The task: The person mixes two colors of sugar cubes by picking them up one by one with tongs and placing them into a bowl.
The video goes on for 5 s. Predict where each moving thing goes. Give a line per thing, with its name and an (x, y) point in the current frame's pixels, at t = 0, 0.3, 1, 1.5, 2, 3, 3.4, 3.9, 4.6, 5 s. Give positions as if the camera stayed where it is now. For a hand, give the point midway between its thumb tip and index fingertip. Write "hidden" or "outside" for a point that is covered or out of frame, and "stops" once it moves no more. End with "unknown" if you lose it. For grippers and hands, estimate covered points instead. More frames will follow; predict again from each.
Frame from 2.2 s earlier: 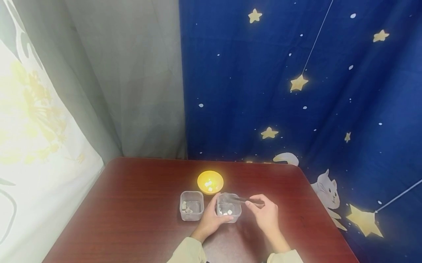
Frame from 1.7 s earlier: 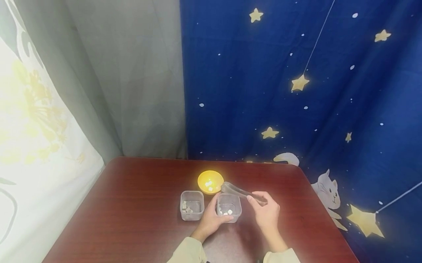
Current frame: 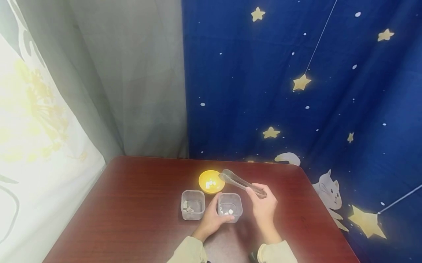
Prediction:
metal tongs: (241, 183) (242, 187) (243, 193) (245, 199) (245, 204) (241, 207) (242, 206) (244, 203) (246, 199) (245, 194)
white sugar cube: (231, 211) (231, 211) (231, 211) (231, 211) (231, 211) hidden hidden hidden (227, 196) (225, 189)
right hand: (247, 187) (248, 190) (249, 196) (250, 203) (248, 205) (243, 207) (245, 206) (248, 204) (251, 202) (251, 198)

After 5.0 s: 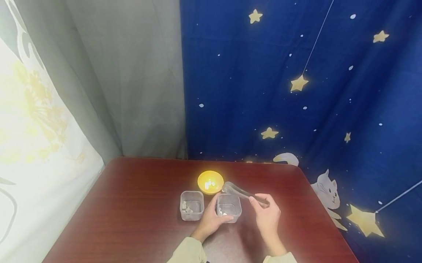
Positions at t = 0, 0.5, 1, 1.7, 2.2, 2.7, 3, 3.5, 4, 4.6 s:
metal tongs: (245, 194) (243, 185) (241, 173) (241, 171) (240, 182) (241, 188) (242, 193) (243, 199) (242, 204) (240, 208)
white sugar cube: (224, 189) (222, 178) (220, 167) hidden hidden hidden hidden hidden hidden hidden
right hand: (250, 197) (248, 187) (246, 176) (246, 175) (246, 184) (247, 191) (247, 196) (247, 201) (246, 204) (244, 206)

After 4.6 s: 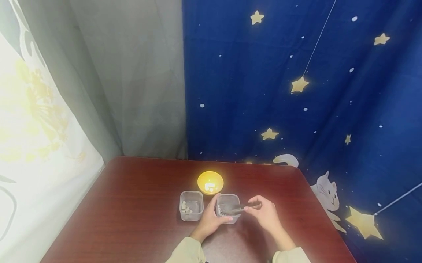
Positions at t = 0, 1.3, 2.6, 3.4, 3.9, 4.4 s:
metal tongs: (239, 208) (238, 209) (243, 200) (240, 186) (239, 179) (239, 174)
white sugar cube: hidden hidden (222, 199) (220, 181) (219, 172) (218, 166)
right hand: (243, 207) (241, 207) (247, 202) (244, 189) (244, 182) (244, 177)

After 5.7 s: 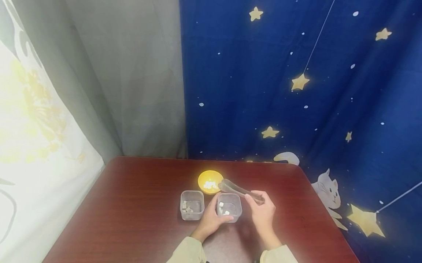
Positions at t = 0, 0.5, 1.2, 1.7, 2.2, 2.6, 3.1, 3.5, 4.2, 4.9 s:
metal tongs: (241, 191) (243, 198) (241, 205) (239, 209) (238, 208) (239, 207) (239, 207) (241, 206) (246, 200) (244, 192)
white sugar cube: (222, 205) (222, 205) (222, 205) (222, 205) (222, 205) (221, 206) (221, 205) (221, 203) (224, 193) (222, 181)
right hand: (246, 194) (248, 201) (246, 207) (240, 208) (240, 207) (240, 208) (241, 208) (245, 208) (251, 202) (249, 195)

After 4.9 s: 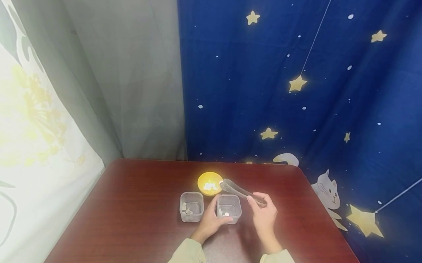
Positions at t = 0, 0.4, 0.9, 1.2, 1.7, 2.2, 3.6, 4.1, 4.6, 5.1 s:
metal tongs: (243, 192) (241, 186) (241, 183) (241, 184) (242, 193) (245, 200) (239, 207) (239, 205) (241, 202) (241, 196)
white sugar cube: (227, 214) (227, 214) (227, 214) (227, 214) (227, 214) (227, 214) hidden hidden hidden (223, 197)
right hand: (248, 196) (247, 190) (247, 187) (247, 188) (248, 196) (251, 202) (241, 205) (242, 203) (245, 200) (246, 197)

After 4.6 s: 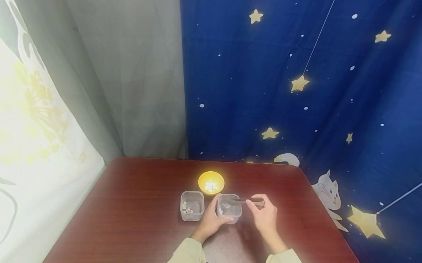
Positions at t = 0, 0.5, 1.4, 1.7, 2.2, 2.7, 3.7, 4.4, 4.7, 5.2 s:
metal tongs: (242, 202) (242, 196) (240, 187) (240, 183) (241, 176) (240, 174) (238, 190) (242, 199) (243, 203) (240, 205)
white sugar cube: hidden (223, 197) (221, 185) (220, 180) (221, 172) (219, 174) hidden hidden hidden hidden
right hand: (246, 200) (247, 197) (245, 188) (246, 184) (247, 178) (245, 175) (245, 190) (250, 199) (249, 200) (244, 200)

